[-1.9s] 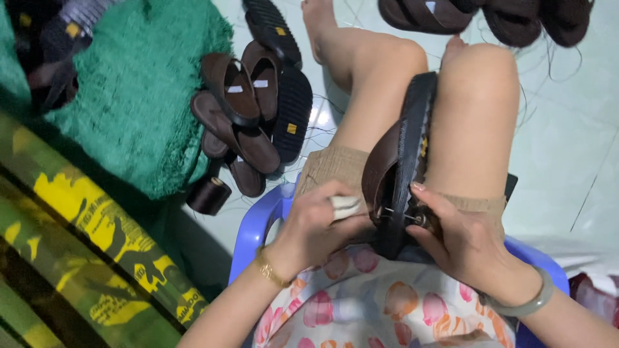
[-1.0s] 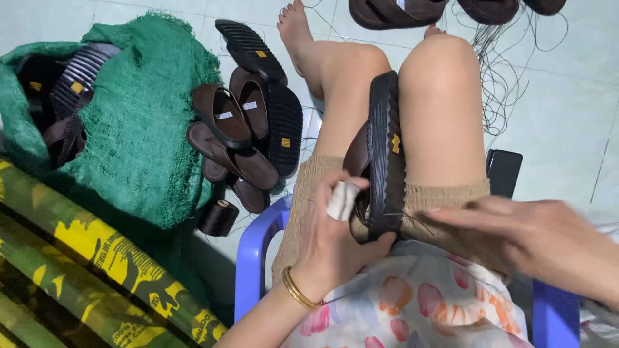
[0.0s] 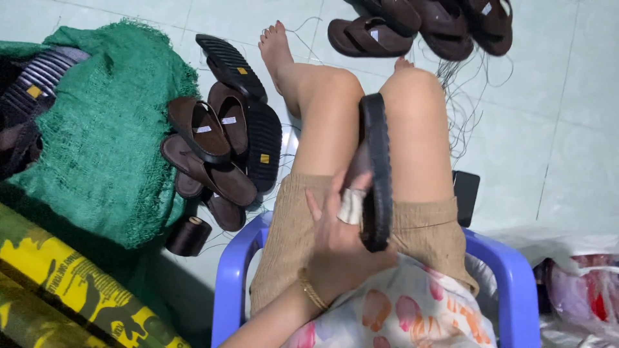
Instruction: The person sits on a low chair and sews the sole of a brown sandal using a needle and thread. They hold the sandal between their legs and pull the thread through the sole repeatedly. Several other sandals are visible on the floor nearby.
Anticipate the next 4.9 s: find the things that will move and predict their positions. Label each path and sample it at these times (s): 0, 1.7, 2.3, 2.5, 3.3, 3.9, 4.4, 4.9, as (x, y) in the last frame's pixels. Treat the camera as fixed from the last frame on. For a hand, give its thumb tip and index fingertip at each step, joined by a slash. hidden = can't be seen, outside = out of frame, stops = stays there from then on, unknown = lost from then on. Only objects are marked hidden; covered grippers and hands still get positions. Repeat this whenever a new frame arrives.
brown sandal with black sole: (372, 172) (465, 210) stops
strand of black thread: hidden (452, 100) (452, 100) (516, 97) outside outside outside hidden
left hand: (390, 245)/(373, 174) (285, 195)/(309, 191) (441, 73)/(444, 72) (343, 11)/(334, 22) (405, 119)/(404, 105) unknown
right hand: (539, 207)/(496, 204) (512, 177)/(501, 176) (422, 150)/(430, 125) (435, 163)/(432, 161) outside outside outside (516, 206)/(496, 188)

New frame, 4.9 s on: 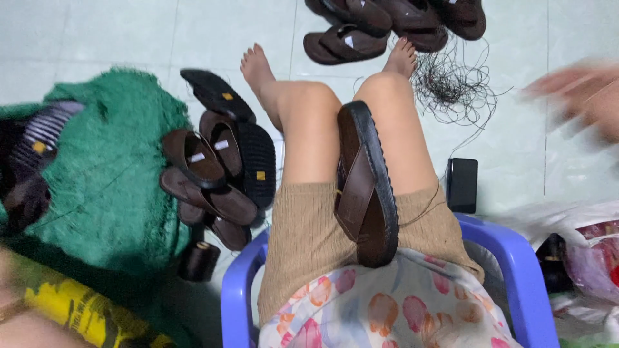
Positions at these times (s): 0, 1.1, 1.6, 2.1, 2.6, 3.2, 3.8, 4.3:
brown sandal with black sole: (366, 184) (362, 175) (357, 174) (360, 174) (358, 169) (361, 174) (372, 188) (372, 188)
wooden-handled sewing awl: hidden (420, 231) (414, 231) (410, 231) (403, 229) (404, 231) (461, 247) (443, 246)
strand of black thread: hidden (245, 187) (247, 184) (219, 195) (209, 196) (295, 191) (347, 243) (346, 238)
right hand: (411, 184)/(397, 171) (447, 246)/(410, 221) (438, 248)/(406, 223) (418, 243)/(396, 226) (402, 243)/(389, 225) (408, 241)/(382, 217) (411, 307)/(424, 312) (441, 255)/(419, 216)

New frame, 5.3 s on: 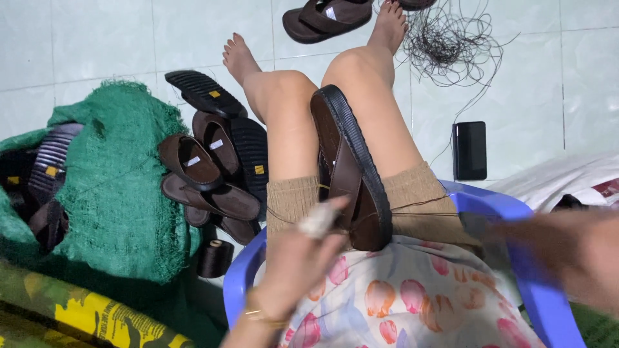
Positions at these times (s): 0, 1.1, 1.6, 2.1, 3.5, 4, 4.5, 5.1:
wooden-handled sewing awl: (488, 222) (408, 209) hidden hidden (406, 200) (380, 235) stops
strand of black thread: (421, 206) (288, 212) (418, 201) (421, 200) (345, 211) (339, 223) (325, 200) (343, 207)
left hand: (335, 238)/(339, 204) (86, 225)/(80, 227) (163, 216)/(159, 214) (89, 203)/(88, 201) (311, 192)/(324, 205) (318, 202)/(327, 209) (286, 174)/(292, 174) (338, 215)/(346, 218)
right hand: (497, 232)/(523, 249) (399, 205)/(399, 207) unknown

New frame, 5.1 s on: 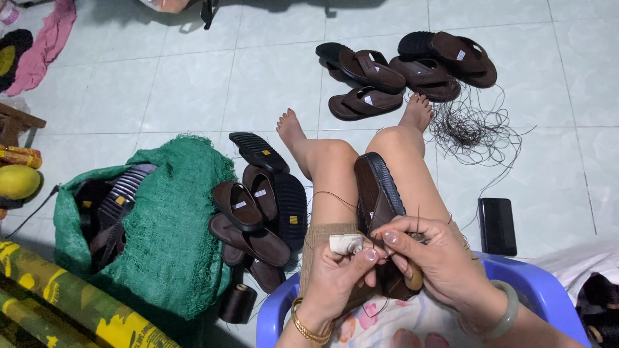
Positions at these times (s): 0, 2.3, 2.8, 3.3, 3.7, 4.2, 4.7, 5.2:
brown sandal with black sole: (381, 208) (381, 208) (381, 208) (381, 208) (381, 208) (391, 203) (360, 219) (352, 212)
wooden-handled sewing awl: (414, 271) hidden hidden (463, 274) (478, 225) (446, 233) (414, 242) (411, 274)
strand of black thread: (379, 246) (376, 242) (315, 251) (243, 282) (335, 280) (316, 263) (316, 284) (292, 279)
left hand: (376, 252)/(381, 256) (304, 253)/(281, 270) (121, 212)/(129, 223) (92, 266)/(92, 275) (156, 265)/(159, 265) (134, 256)/(137, 257) (203, 254)/(190, 237) (382, 279)/(347, 270)

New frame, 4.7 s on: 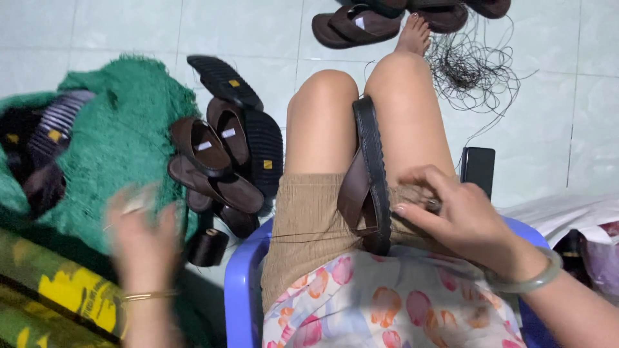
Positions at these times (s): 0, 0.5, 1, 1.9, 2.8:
brown sandal with black sole: (368, 176) (357, 166) (350, 169) (345, 166) (352, 167)
wooden-handled sewing awl: (430, 205) (420, 239) (410, 232) (397, 224) (409, 225)
strand of black thread: (305, 237) (281, 235) stops
left hand: (175, 207)/(156, 188) (386, 242)/(346, 230) (381, 247)/(365, 196) (381, 244)/(363, 199) (371, 282)/(381, 260)
right hand: (402, 210)/(402, 181) (394, 240)/(422, 257) (420, 248)/(393, 219) (408, 235)/(386, 219) (409, 234)/(424, 234)

